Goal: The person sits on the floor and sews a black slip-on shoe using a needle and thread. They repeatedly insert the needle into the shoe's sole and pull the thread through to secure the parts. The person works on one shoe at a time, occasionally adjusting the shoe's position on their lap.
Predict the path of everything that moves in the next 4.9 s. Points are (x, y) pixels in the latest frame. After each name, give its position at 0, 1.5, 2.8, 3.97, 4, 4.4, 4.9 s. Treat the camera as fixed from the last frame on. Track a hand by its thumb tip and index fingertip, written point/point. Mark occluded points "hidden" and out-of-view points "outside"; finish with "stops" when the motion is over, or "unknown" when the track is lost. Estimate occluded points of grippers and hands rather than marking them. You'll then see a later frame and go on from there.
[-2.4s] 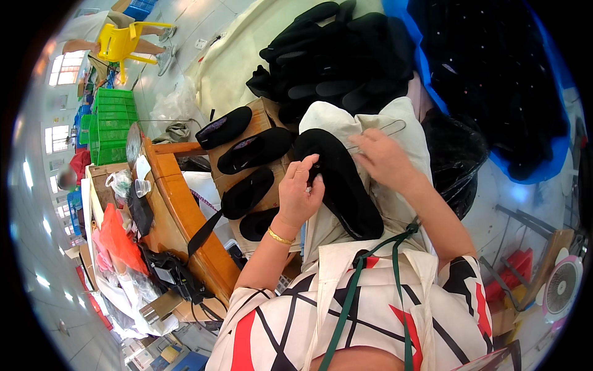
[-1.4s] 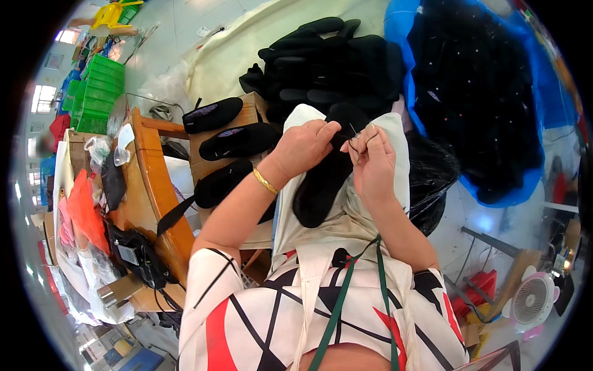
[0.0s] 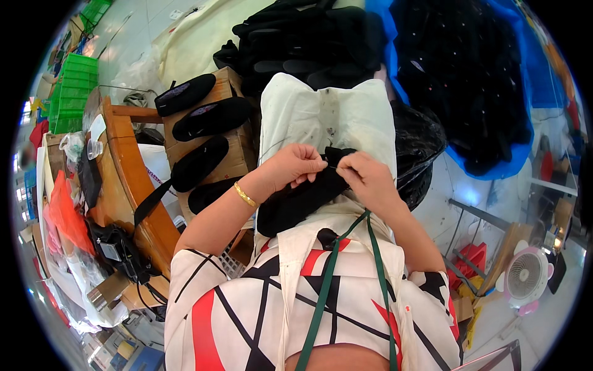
black slip-on shoe: (304, 195) (311, 192) (306, 193) (319, 192) stops
needle with black thread: (334, 167) (433, 174) (335, 165) (441, 150) (441, 149) (455, 136) (391, 133)
left hand: (323, 166)/(317, 170) (327, 165)/(325, 156) (325, 166)/(321, 171) (329, 167)/(327, 167) (329, 166)/(327, 166) (334, 166)/(329, 165) (329, 162)/(326, 160)
right hand: (344, 173)/(343, 171) (454, 167)/(450, 170) (344, 169)/(345, 168) (446, 150)/(443, 150) (449, 149)/(446, 149) (468, 137)/(460, 135) (404, 141)/(404, 141)

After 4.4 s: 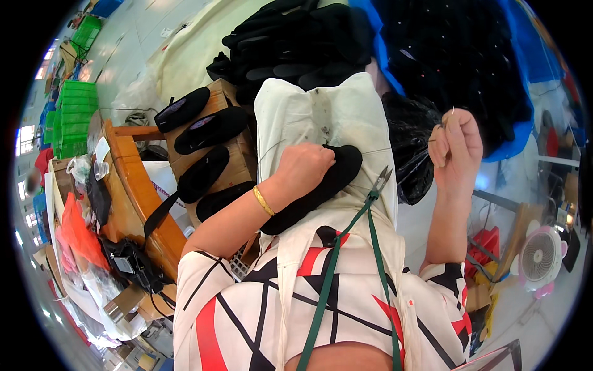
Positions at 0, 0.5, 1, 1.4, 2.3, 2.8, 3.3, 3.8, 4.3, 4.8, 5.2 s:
black slip-on shoe: (315, 190) (313, 190) (313, 190) (313, 190) (311, 194) (313, 191) (314, 191) (305, 157) (295, 163) stops
needle with black thread: (447, 119) (384, 123) (350, 127) (350, 127) (350, 127) (355, 141) (379, 160) (474, 151) (373, 153) (372, 155) (368, 155)
metal thread snips: (381, 181) (381, 181) (381, 181) (386, 192) (338, 164) (345, 189) stops
left hand: (330, 163)/(325, 162) (325, 159)/(322, 158) (324, 155)/(322, 157) (324, 154)/(325, 158) (327, 156)/(326, 160) (329, 162)/(329, 161) (326, 178)/(317, 178) (311, 182)/(313, 172) (309, 180)/(306, 177) (299, 185)/(311, 170) (300, 169)/(304, 175)
right hand: (456, 117)/(448, 116) (394, 130)/(394, 129) (377, 172)/(394, 182) (376, 177)/(378, 171) (336, 169)/(348, 168) (361, 177)/(363, 170) (395, 159)/(392, 161) (476, 157)/(472, 154) (332, 161)/(338, 164) (329, 159)/(332, 167) (329, 162)/(332, 164)

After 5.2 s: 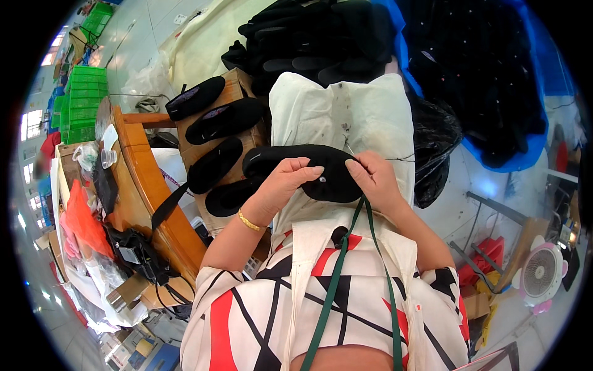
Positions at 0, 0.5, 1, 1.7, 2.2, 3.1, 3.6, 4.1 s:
black slip-on shoe: (310, 165) (346, 136) hidden hidden hidden hidden hidden hidden
needle with black thread: (387, 159) (415, 140) (399, 130) (400, 135) (376, 141) (413, 134) (417, 135) (408, 126)
black slip-on shoe: hidden hidden hidden (265, 144) (265, 144) (289, 142) (299, 139) (240, 102)
left hand: (320, 169)/(322, 175) (310, 147)/(314, 152) (309, 150)/(304, 145) (328, 140)/(325, 138) (249, 109)/(244, 106) (296, 141)/(294, 139) (300, 146)/(297, 148) (263, 110)/(262, 110)
right hand: (350, 164)/(352, 166) (397, 142)/(392, 144) (384, 149)/(386, 141) (387, 142)/(387, 126) (368, 146)/(365, 132) (415, 137)/(413, 130) (416, 139)/(414, 134) (405, 131)/(403, 126)

